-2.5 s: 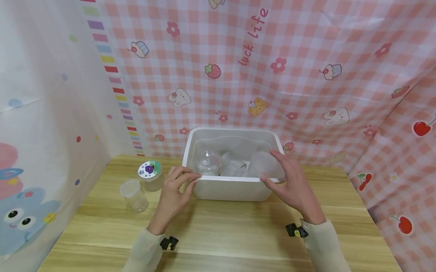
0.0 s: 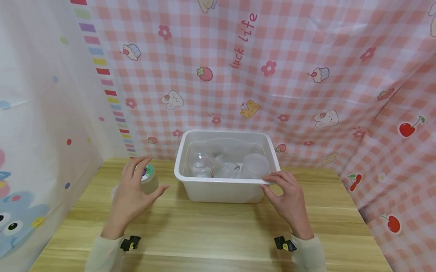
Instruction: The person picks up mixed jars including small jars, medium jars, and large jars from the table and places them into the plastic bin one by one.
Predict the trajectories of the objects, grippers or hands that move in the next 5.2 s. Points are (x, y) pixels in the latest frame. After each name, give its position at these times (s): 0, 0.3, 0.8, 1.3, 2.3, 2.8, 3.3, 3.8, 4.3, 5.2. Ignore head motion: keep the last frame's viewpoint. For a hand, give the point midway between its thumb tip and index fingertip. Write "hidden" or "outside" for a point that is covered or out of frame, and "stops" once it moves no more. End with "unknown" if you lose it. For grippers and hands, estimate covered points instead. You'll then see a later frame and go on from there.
small clear jar with plain lid: (125, 198) (125, 198) (125, 198) (126, 198) (127, 198) (130, 193) (134, 183) (140, 173) (149, 163) (173, 142)
left hand: (162, 170) (152, 173) (136, 178) (129, 184) (130, 188) (132, 182) (138, 174) (144, 165) (153, 155) (178, 136)

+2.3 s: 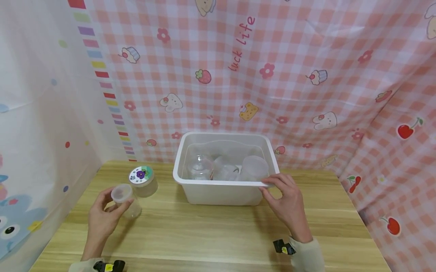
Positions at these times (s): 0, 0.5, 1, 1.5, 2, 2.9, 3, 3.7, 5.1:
small clear jar with plain lid: (126, 200) (128, 195) (133, 186) (139, 175) (148, 166) (171, 144) (176, 141) (196, 130) (196, 155)
left hand: (129, 190) (131, 185) (136, 177) (142, 167) (152, 158) (176, 139) (180, 135) (200, 127) (207, 129)

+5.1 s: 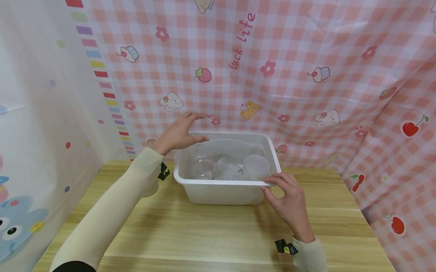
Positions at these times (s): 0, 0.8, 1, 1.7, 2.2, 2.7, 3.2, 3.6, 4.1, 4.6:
left hand: (207, 128) (191, 125) (185, 125) (162, 136) (152, 147) (145, 157) (141, 165) (142, 172) (144, 175) (144, 175)

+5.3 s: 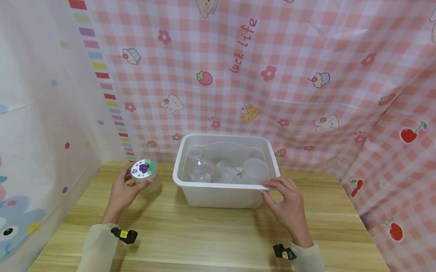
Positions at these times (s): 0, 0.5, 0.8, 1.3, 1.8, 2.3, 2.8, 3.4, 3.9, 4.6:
clear jar with purple grape label lid: (145, 175) (145, 170) (147, 168) (150, 163) (154, 155) (161, 147) (170, 141) (188, 135) (206, 133) (226, 143)
left hand: (146, 169) (147, 165) (147, 162) (151, 157) (155, 151) (163, 143) (172, 138) (190, 133) (207, 133) (222, 138)

